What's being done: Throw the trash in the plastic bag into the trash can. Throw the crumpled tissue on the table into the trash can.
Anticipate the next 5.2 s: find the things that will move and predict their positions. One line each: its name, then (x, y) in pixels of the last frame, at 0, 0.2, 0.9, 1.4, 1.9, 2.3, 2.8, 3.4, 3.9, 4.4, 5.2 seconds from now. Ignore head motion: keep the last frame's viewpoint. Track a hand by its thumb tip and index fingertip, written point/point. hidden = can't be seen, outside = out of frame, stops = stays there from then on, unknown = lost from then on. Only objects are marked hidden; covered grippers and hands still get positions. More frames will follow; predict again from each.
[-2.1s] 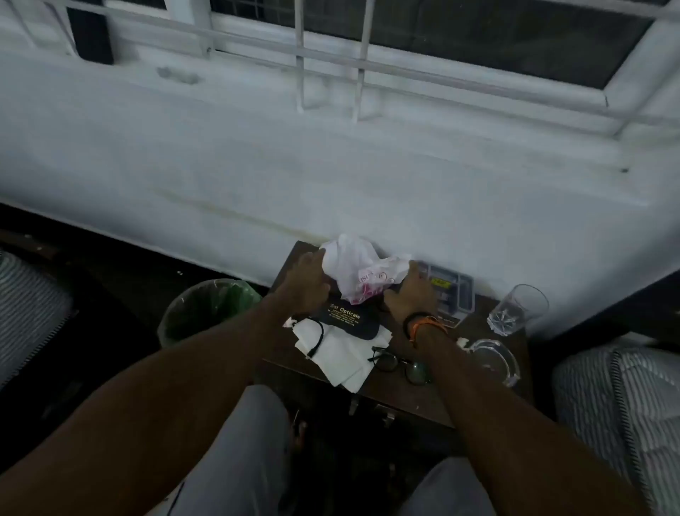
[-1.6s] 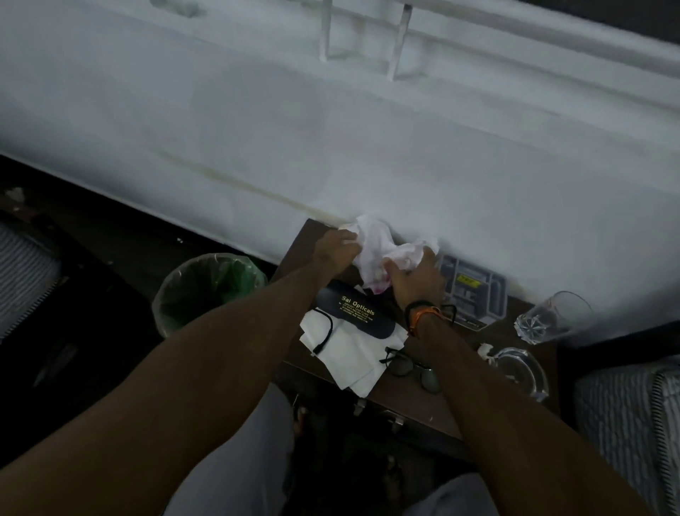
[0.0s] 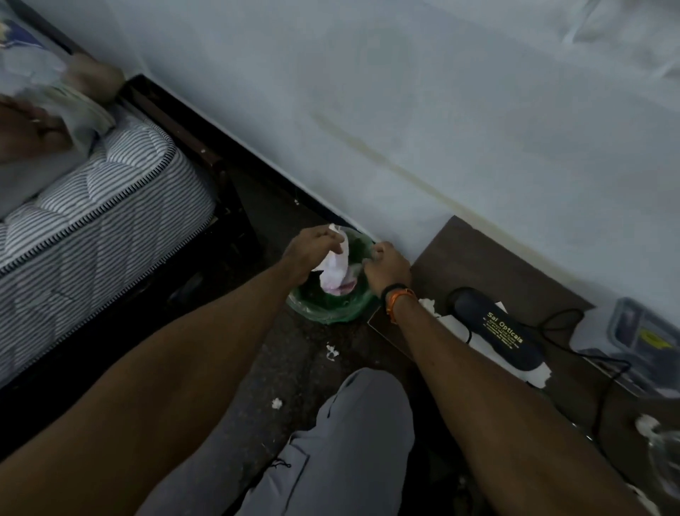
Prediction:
white and pink plastic bag: (337, 267) (319, 281) stops
small tissue scrap: (427, 305) (434, 307) (458, 312) (478, 316) (550, 384) (576, 410) (626, 429) hidden hidden hidden hidden
crumpled white tissue: (647, 426) (647, 426) (647, 426) (647, 426) (647, 426) (647, 426) (648, 426) (633, 425) (577, 388) (435, 285) (327, 246)
crumpled white tissue: (643, 498) (643, 498) (643, 498) (640, 499) (637, 500) (634, 498) (663, 504) (649, 484) (626, 438) (500, 331) (358, 259)
left hand: (337, 252)/(344, 247) (347, 266)/(354, 264) (430, 322)/(425, 321) (490, 334)/(495, 322) (564, 389)/(573, 393) (601, 416)/(606, 422) (648, 442)/(678, 422) (648, 437)/(648, 437) (600, 412)/(590, 400) (439, 294)/(443, 289) (317, 274)/(323, 268)
right hand: (367, 260)/(374, 251) (396, 268)/(396, 256) (540, 336)/(530, 326) (635, 441)/(620, 428) outside/(661, 512) (642, 504)/(648, 508) (679, 512)/outside (666, 506)/(671, 505) (637, 450)/(652, 458) (509, 347)/(496, 352) (357, 265)/(357, 254)

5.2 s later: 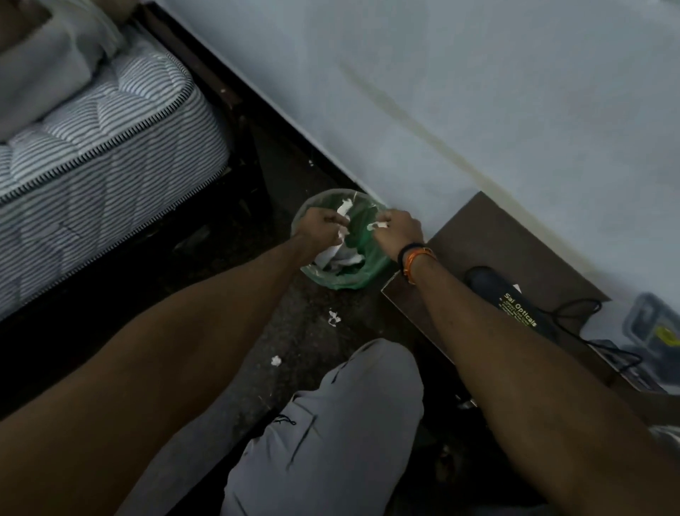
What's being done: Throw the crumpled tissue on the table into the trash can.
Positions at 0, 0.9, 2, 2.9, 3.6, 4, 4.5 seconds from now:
ragged tissue scrap: (334, 317) hidden (338, 311) (310, 246) hidden hidden hidden
left hand: (332, 237)/(339, 231) (285, 311)/(286, 315) (290, 355)/(285, 357) (287, 254)/(293, 260) (329, 247)/(329, 253) (398, 260)/(401, 255) (527, 331)/(521, 332)
right hand: (376, 230)/(376, 220) (302, 307)/(305, 314) (333, 336)/(337, 330) (307, 246)/(306, 249) (382, 233)/(374, 228) (462, 241)/(451, 229) (622, 375)/(603, 356)

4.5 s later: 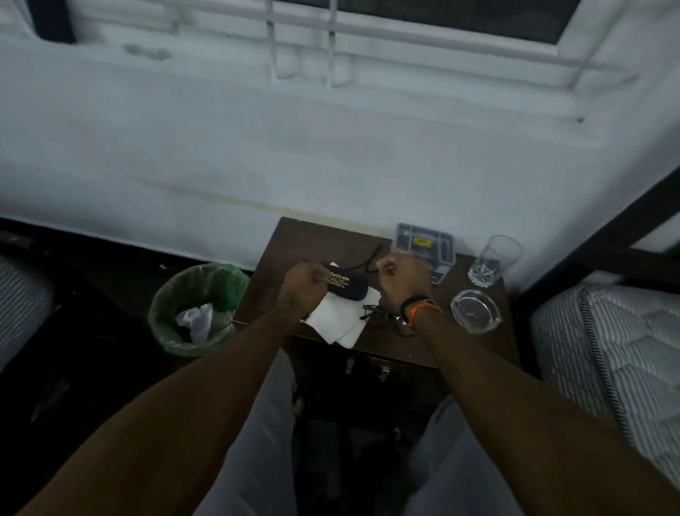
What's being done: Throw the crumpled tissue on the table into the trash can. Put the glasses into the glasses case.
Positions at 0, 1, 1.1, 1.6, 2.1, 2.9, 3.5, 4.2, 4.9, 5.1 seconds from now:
black glasses case: (340, 282) (334, 283) (333, 281) (359, 249) (382, 253) (384, 259) (391, 261) (360, 228) (362, 239) (369, 242)
black-framed glasses: (389, 319) (389, 319) (389, 319) (389, 319) (389, 319) (389, 319) (389, 319) (387, 313) (392, 288) (395, 254)
left hand: (323, 280)/(326, 285) (320, 291)/(327, 266) (321, 288)/(327, 264) (348, 252)/(343, 226) (375, 256)/(370, 239) (370, 265)/(365, 229) (369, 281)/(377, 236) (355, 255)/(344, 216) (355, 261)/(347, 223) (359, 266)/(352, 226)
right hand: (388, 274)/(377, 270) (340, 299)/(347, 271) (339, 295)/(343, 268) (364, 259)/(371, 234) (389, 252)/(393, 235) (404, 228)/(398, 231) (414, 218)/(409, 230) (383, 310)/(392, 304) (396, 291)/(396, 289) (397, 257)/(397, 253)

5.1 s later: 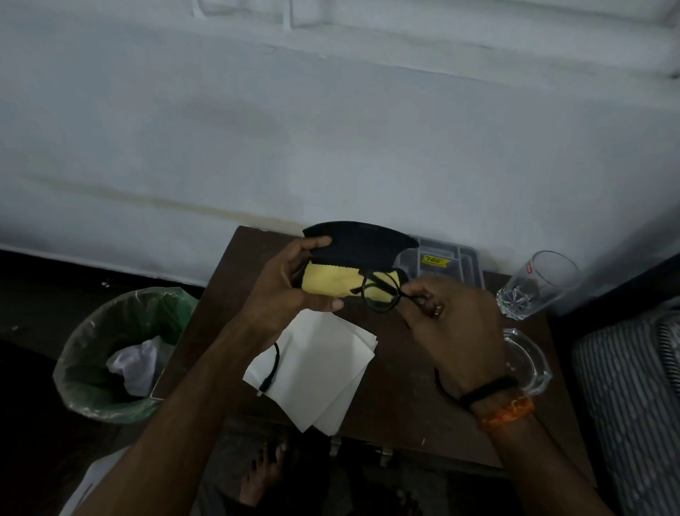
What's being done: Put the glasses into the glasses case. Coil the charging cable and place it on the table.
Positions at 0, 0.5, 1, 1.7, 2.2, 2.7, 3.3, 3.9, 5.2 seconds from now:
black glasses case: (356, 265) (363, 270) (358, 268) (365, 284) (358, 281) (304, 253) (264, 256) stops
black-framed glasses: (397, 293) (357, 287) (357, 285) hidden hidden hidden hidden hidden hidden
black charging cable: (272, 367) (272, 367) (272, 367) (272, 367) (272, 367) (272, 367) (272, 367) (272, 367) (342, 291)
left hand: (340, 311)/(329, 246) (343, 321)/(343, 251) (340, 313)/(335, 247) (338, 302)/(338, 254) (326, 281)/(329, 263) (286, 265)/(275, 252) (241, 278)/(219, 261) (241, 275)/(232, 276) (336, 289)/(345, 300)
right hand: (401, 299)/(400, 292) (373, 288)/(370, 280) (395, 264)/(393, 250) (387, 278)/(391, 271) (384, 282)/(387, 268) (386, 267)/(385, 264) (365, 291)/(362, 288) (337, 314)/(337, 320) (356, 294)/(352, 252)

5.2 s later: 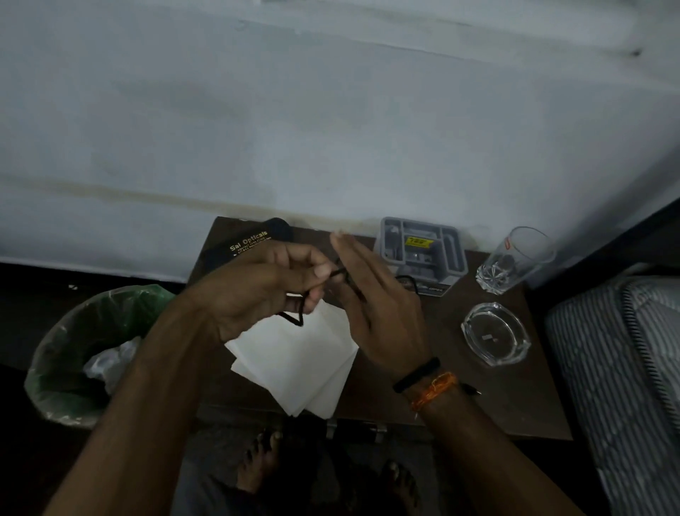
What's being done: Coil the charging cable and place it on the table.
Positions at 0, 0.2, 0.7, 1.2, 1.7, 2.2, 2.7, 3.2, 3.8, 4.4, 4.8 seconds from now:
black charging cable: (336, 276) (366, 285) (390, 269) (378, 278) (364, 264) (391, 274) (398, 278) (379, 276) (376, 256) (400, 268) (365, 261)
left hand: (327, 274)/(336, 284) (356, 290)/(365, 303) (355, 278)/(359, 298) (390, 269)/(418, 241) (362, 237)/(359, 211) (385, 277)/(408, 257) (390, 287)/(419, 282) (382, 277)/(405, 261) (381, 265)/(391, 248) (391, 269)/(406, 283) (369, 256)/(386, 246)
right hand: (346, 278)/(341, 236) (395, 278)/(381, 239) (442, 251)/(434, 235) (383, 265)/(374, 269) (384, 281)/(378, 290) (403, 276)/(395, 279) (424, 251)/(415, 257) (403, 276)/(393, 277) (379, 291)/(387, 304) (431, 247)/(420, 254) (379, 298)/(379, 315)

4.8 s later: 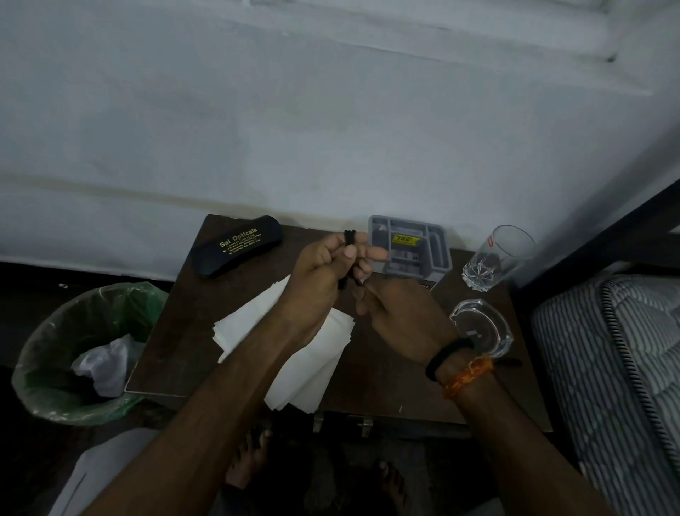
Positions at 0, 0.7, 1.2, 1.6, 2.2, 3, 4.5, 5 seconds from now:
black charging cable: (350, 255) (376, 269) (363, 262) (361, 264) (354, 243) (374, 269) (375, 282) (374, 288)
left hand: (352, 250)/(369, 241) (367, 261)/(389, 283) (356, 246)/(374, 260) (354, 249)/(375, 265) (355, 245)/(367, 235) (364, 254)/(381, 275) (364, 271)/(378, 288) (368, 270)/(376, 296)
right hand: (362, 291)/(363, 308) (407, 248)/(400, 258) (403, 254)/(403, 262) (391, 270)/(390, 269) (353, 292)/(349, 282) (408, 256)/(406, 262) (395, 268)/(374, 256) (375, 282)/(376, 287)

